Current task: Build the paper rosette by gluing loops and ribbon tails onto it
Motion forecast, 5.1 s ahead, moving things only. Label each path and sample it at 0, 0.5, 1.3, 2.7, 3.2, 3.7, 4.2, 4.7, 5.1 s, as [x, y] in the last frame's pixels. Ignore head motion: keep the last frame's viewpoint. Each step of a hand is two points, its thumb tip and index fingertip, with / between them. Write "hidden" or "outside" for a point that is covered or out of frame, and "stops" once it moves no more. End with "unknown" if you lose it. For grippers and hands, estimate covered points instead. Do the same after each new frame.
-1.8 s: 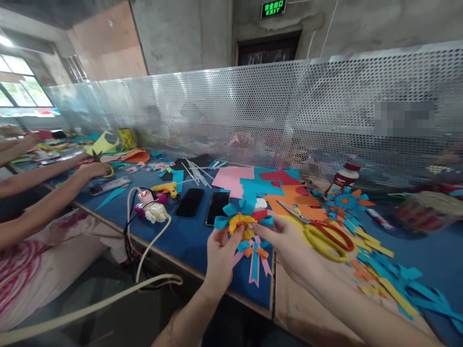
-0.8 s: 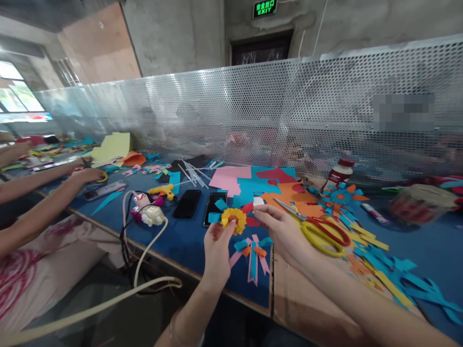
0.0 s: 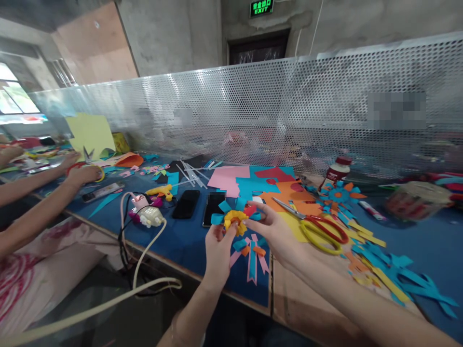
yellow paper flower rosette with blue and red loops: [235, 222] [235, 222] [232, 220] [228, 199] [251, 179] [261, 201] [253, 225] [251, 241] [253, 241]
left hand: [236, 221]/[233, 217] [236, 221]/[233, 217] [232, 219]/[231, 217] [229, 198]/[228, 198] [254, 178]/[249, 177] [264, 201]/[259, 200] [242, 243]/[236, 231] [238, 245]/[235, 237] [237, 245]/[235, 239]
right hand: [245, 218]/[248, 203] [245, 220]/[249, 201] [249, 213]/[250, 200] [251, 234]/[247, 229] [245, 230]/[242, 217] [265, 197]/[269, 188] [253, 217]/[251, 207] [252, 230]/[250, 220] [253, 230]/[251, 217]

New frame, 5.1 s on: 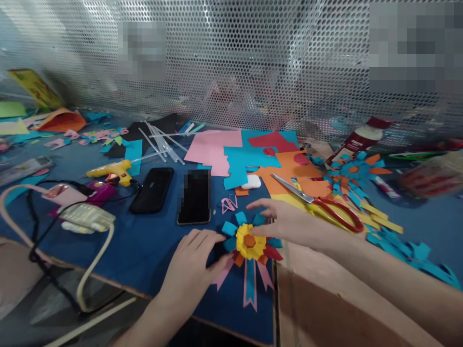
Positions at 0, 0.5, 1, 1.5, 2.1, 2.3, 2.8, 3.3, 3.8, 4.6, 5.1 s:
right hand: [251, 232]/[247, 208] [257, 225]/[249, 201] [259, 228]/[249, 204] [254, 223]/[240, 200] [250, 225]/[235, 203] [248, 224]/[235, 205] [278, 248]/[280, 242] [279, 258]/[269, 252] [278, 256]/[268, 247] [280, 239]/[268, 236] [277, 250]/[279, 245]

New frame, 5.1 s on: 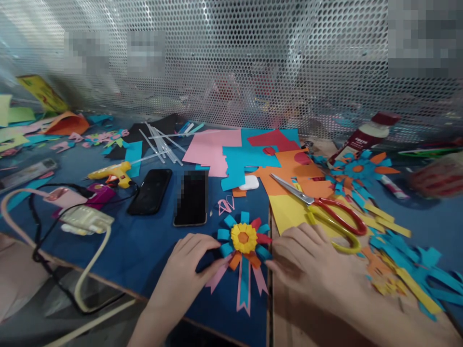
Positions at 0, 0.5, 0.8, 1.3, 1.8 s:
left hand: [221, 258]/[219, 248] [221, 258]/[218, 250] [225, 265]/[220, 241] [225, 262]/[235, 260] [225, 262]/[237, 257]
right hand: [271, 255]/[274, 249] [269, 256]/[269, 248] [263, 267]/[258, 259] [270, 269]/[256, 258] [278, 278]/[260, 264]

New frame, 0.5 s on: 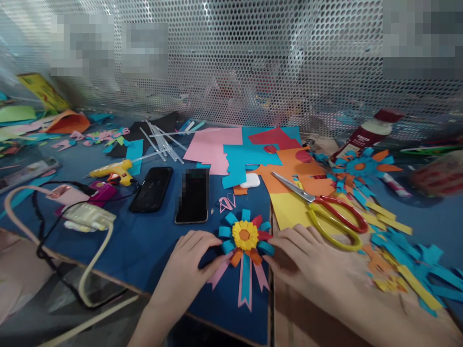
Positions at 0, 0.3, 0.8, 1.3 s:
left hand: [223, 255]/[220, 247] [227, 262]/[222, 239] [227, 259]/[237, 257] [227, 259]/[239, 254]
right hand: [271, 253]/[271, 245] [265, 264]/[260, 256] [272, 266]/[258, 255] [281, 275]/[262, 261]

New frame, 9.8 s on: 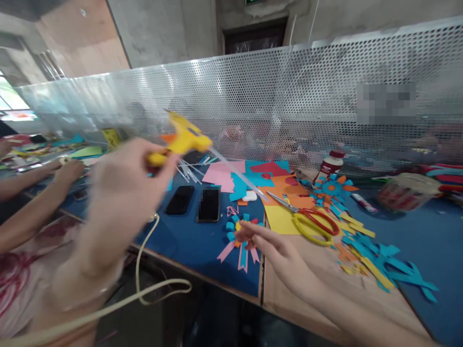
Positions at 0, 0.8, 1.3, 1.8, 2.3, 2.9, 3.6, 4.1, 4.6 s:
yellow hot glue gun: [182, 140] [341, 204] [304, 221] [274, 239] [272, 238] [272, 239] [271, 241] [253, 231] [231, 203]
blue paper loop: [231, 236] [231, 236] [236, 231] [235, 234] [235, 234] [235, 234] [234, 234] [222, 233] [221, 235]
left hand: [193, 166]/[182, 160] [234, 227]/[240, 228] [238, 228]/[237, 223] [228, 235]/[227, 233] [228, 236]/[227, 233] [227, 235]/[227, 233] [228, 235]/[227, 232] [215, 235]/[215, 232] [213, 237]/[214, 233]
right hand: [254, 231]/[240, 222] [308, 224]/[309, 221] [289, 235]/[299, 252] [273, 245]/[290, 257] [271, 244]/[290, 252] [271, 244]/[290, 255] [273, 242]/[271, 239] [257, 230]/[257, 226] unknown

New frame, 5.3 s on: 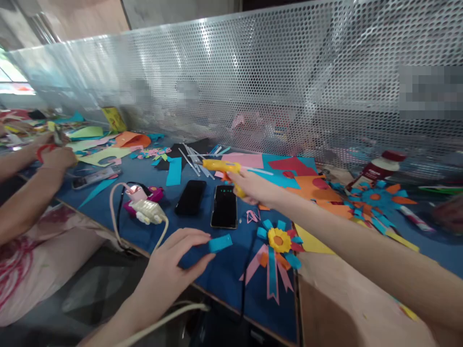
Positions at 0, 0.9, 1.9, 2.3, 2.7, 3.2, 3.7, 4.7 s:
yellow paper flower rosette with blue and red loops: [279, 240] [279, 240] [279, 240] [279, 240] [279, 240] [284, 226] [284, 233] [276, 238]
yellow hot glue gun: [224, 169] [231, 70] [149, 151] [149, 176] stops
blue paper loop: [220, 243] [124, 257] [178, 262] [222, 245] [258, 238] [254, 234] [265, 239] [262, 246]
left hand: [208, 254]/[210, 245] [115, 277]/[113, 261] [167, 278]/[173, 261] [214, 256]/[214, 246] [251, 251]/[248, 243] [260, 246]/[253, 244] [264, 245]/[258, 248] [264, 250]/[256, 254]
right hand: [226, 172]/[229, 181] [243, 73]/[224, 97] [133, 152]/[134, 159] [182, 162]/[182, 168] [278, 232]/[275, 228] [283, 214]/[285, 218] [284, 218]/[288, 222] [276, 223]/[280, 226]

